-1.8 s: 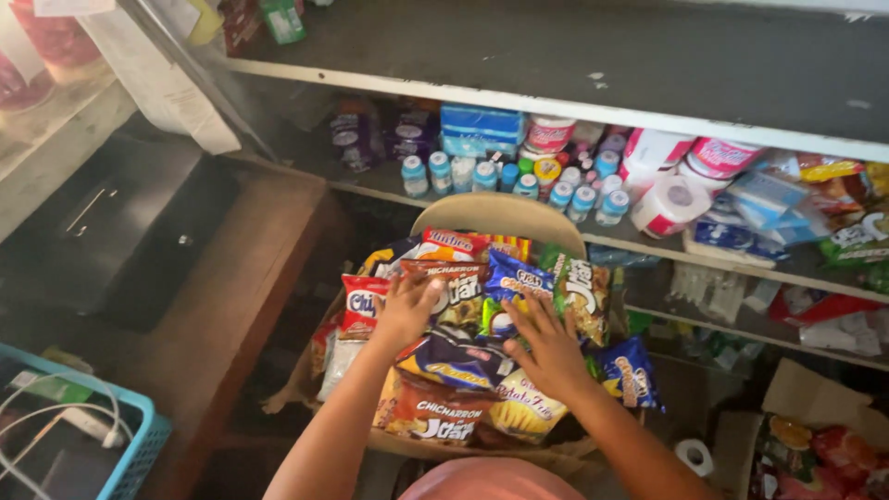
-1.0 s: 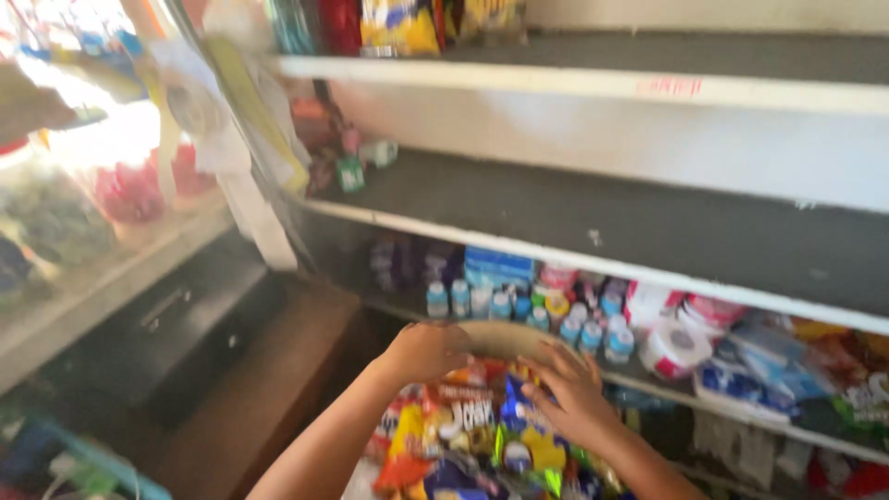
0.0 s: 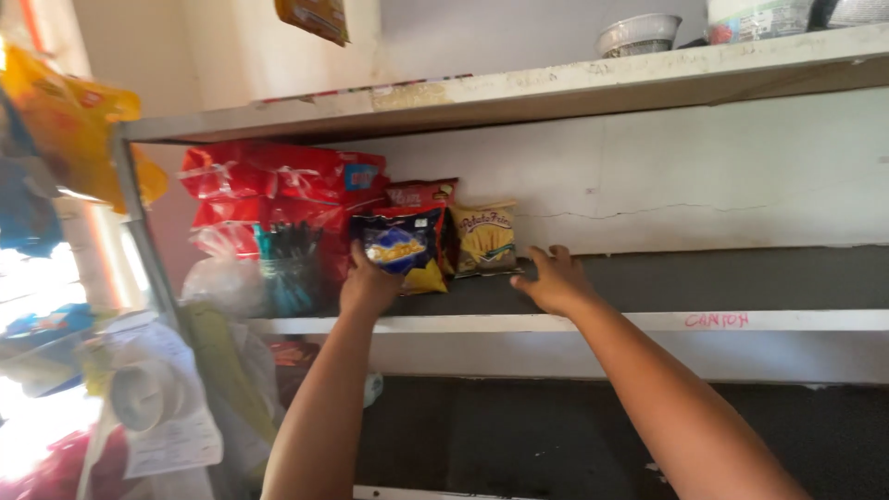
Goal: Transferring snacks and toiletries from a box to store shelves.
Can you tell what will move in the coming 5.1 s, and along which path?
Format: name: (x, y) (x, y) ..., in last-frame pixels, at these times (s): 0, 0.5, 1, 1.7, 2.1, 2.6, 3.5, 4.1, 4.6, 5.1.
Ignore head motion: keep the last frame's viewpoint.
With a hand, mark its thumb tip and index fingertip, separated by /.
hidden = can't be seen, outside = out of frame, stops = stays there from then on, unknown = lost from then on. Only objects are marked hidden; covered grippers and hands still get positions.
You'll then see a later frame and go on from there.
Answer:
dark blue Piattos cheese chip bag: (401, 250) (440, 246) (496, 247) (496, 250) (501, 252) (573, 461) outside outside outside hidden
red Spicy Seafood Curls bag: (428, 215) (428, 215) (413, 228) (434, 238) (447, 227) (511, 455) outside outside outside hidden
left hand: (407, 275)/(350, 240) (423, 267)/(407, 260) (413, 245)/(374, 233) (429, 270)/(413, 264) (433, 270)/(412, 264) (453, 484)/(436, 444) outside outside outside (491, 363)/(477, 316)
right hand: (513, 280)/(532, 247) (503, 281)/(530, 244) (522, 274)/(550, 233) (527, 282)/(542, 259) (541, 280)/(553, 246) outside/(630, 474) outside outside outside (553, 320)/(556, 284)

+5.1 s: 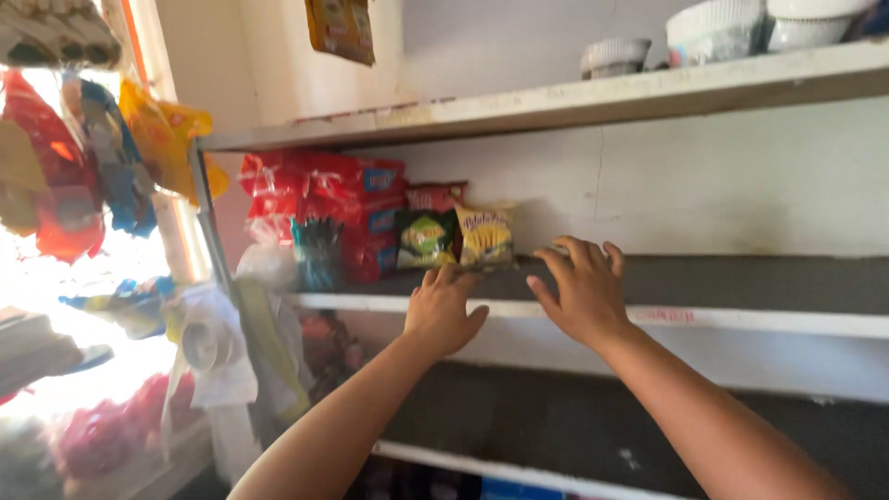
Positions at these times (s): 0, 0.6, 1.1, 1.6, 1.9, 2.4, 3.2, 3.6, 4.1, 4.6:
cream Potato Fries bag: (486, 235) (486, 235) (500, 219) (529, 200) (548, 210) (555, 208) (582, 209) (591, 183) (591, 238) (623, 498)
yellow and orange Potato Fries bag: hidden hidden hidden (499, 231) (503, 231) (506, 224) (514, 231) (509, 194) (475, 232) outside
left hand: (484, 313)/(477, 278) (502, 239)/(489, 210) (510, 244)/(509, 232) (504, 215)/(504, 219) (496, 239)/(498, 232) (506, 254)/(507, 249) (527, 257)/(512, 254) (503, 212)/(499, 211) (451, 259)/(451, 235) outside
right hand: (534, 282)/(539, 255) (548, 254)/(560, 228) (532, 266)/(539, 233) (550, 237)/(545, 200) (566, 251)/(569, 215) (568, 248)/(570, 233) (583, 249)/(585, 235) (589, 224)/(590, 209) (599, 262)/(613, 256) outside

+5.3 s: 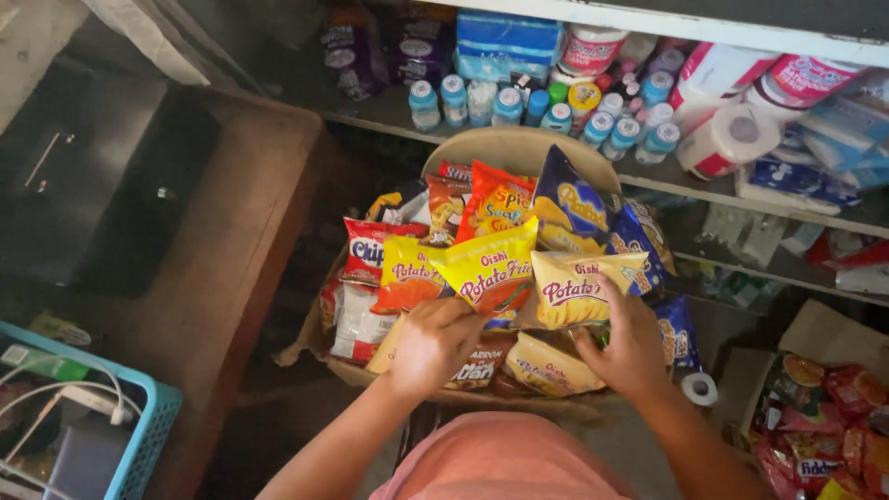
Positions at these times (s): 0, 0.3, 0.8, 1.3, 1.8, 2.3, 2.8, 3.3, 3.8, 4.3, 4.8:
cream Potato Fries bag: (583, 287) (608, 320) (589, 349) (580, 376) stops
yellow and orange Potato Fries bag: (489, 272) (500, 290) (560, 263) (568, 290) (632, 346) stops
left hand: (477, 329)/(485, 317) (492, 341)/(495, 334) (497, 296)/(509, 279) (504, 328)/(520, 313) (501, 247)/(515, 236) outside outside outside outside unknown
right hand: (578, 330)/(600, 276) (578, 349)/(585, 306) (567, 384)/(559, 356) (573, 378)/(582, 366) (608, 251)/(631, 250) outside outside outside outside unknown

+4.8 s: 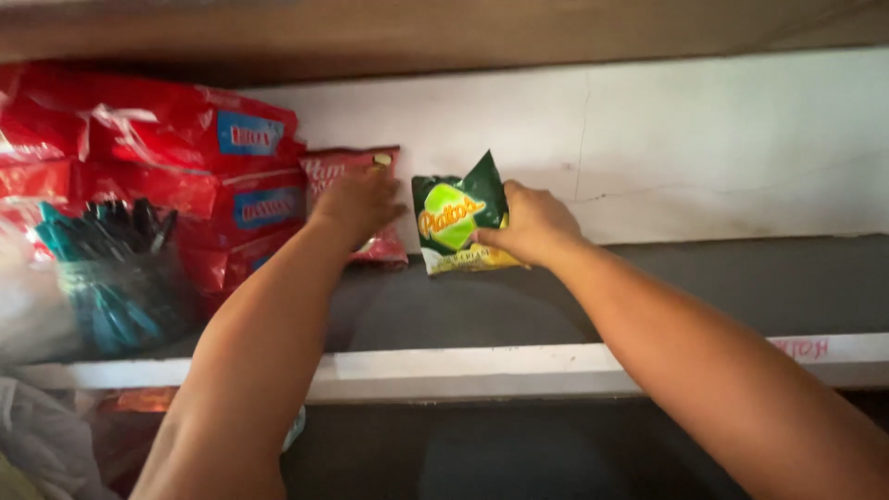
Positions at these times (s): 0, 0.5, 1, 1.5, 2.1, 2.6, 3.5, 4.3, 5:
green Piattos sour cream chip bag: (461, 219) (467, 215) (488, 201) (542, 167) outside outside outside outside outside
pink Pom Pom snack bag: (354, 201) (346, 195) (354, 221) (292, 318) outside outside outside outside outside
left hand: (368, 217)/(399, 202) (385, 267)/(395, 250) (385, 243)/(391, 219) (311, 364)/(242, 303) outside outside outside outside outside
right hand: (476, 241)/(504, 206) (484, 239)/(510, 201) (505, 224)/(535, 183) (539, 211)/(597, 158) outside outside outside outside outside

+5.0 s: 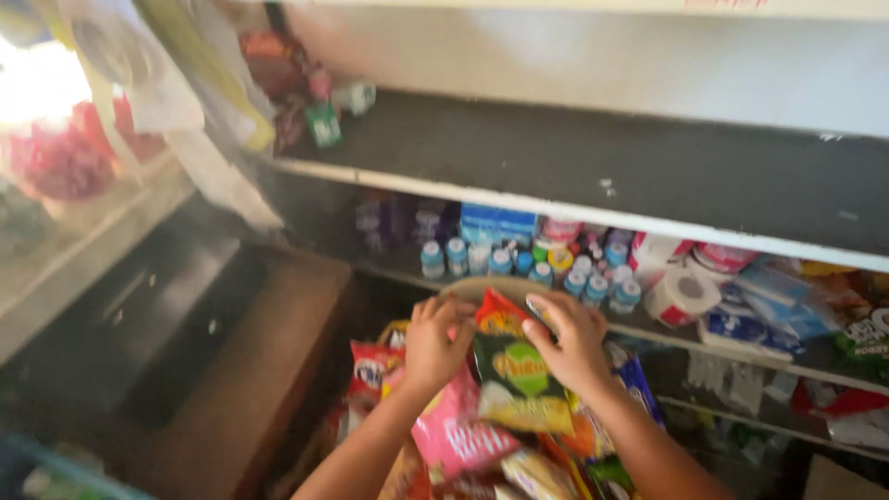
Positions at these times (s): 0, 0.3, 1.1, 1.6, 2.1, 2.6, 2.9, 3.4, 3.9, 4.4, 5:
blue Modess pad pack: (499, 218) (499, 218) (505, 236) (487, 251) (448, 273) (439, 82) outside outside outside outside outside
left hand: (467, 321)/(468, 309) (471, 278)/(466, 267) (493, 243)/(480, 231) (459, 256)/(448, 265) (401, 314)/(386, 325) (364, 206)/(340, 218) (383, 58)/(364, 92) (424, 5)/(408, 17) (420, 12)/outside outside (364, 29)/outside
right hand: (529, 323)/(534, 296) (514, 286)/(526, 258) (527, 251)/(544, 241) (513, 274)/(518, 273) (483, 341)/(491, 326) (501, 231)/(515, 205) (522, 84)/(543, 48) outside outside outside (507, 1)/outside

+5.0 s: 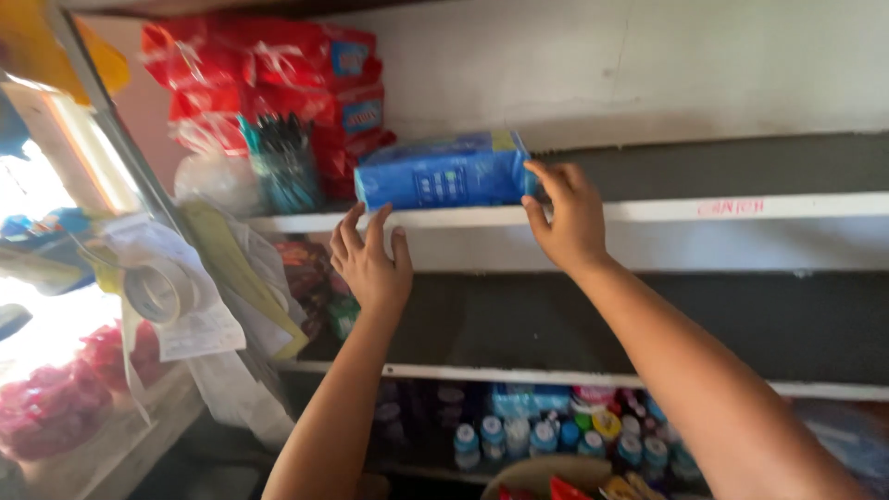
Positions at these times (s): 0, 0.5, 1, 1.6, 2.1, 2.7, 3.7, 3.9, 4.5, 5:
blue Modess pad pack with light blue sides: (531, 400) (531, 400) (531, 400) (531, 400) (532, 408) (532, 418) outside outside outside (451, 176)
left hand: (397, 232)/(386, 207) (497, 426)/(498, 417) (508, 479)/(509, 473) (514, 452)/(498, 415) (520, 444)/(495, 406) (506, 412)/(497, 402) outside outside (383, 474)/(375, 422) (322, 233)/(299, 220)
right hand: (525, 203)/(527, 167) (530, 417)/(526, 411) (572, 476)/(571, 463) (556, 441)/(558, 408) (557, 440)/(553, 404) (564, 433)/(557, 405) (596, 467)/(605, 454) (620, 475)/(627, 454) (684, 378)/(668, 346) (547, 292)/(597, 170)

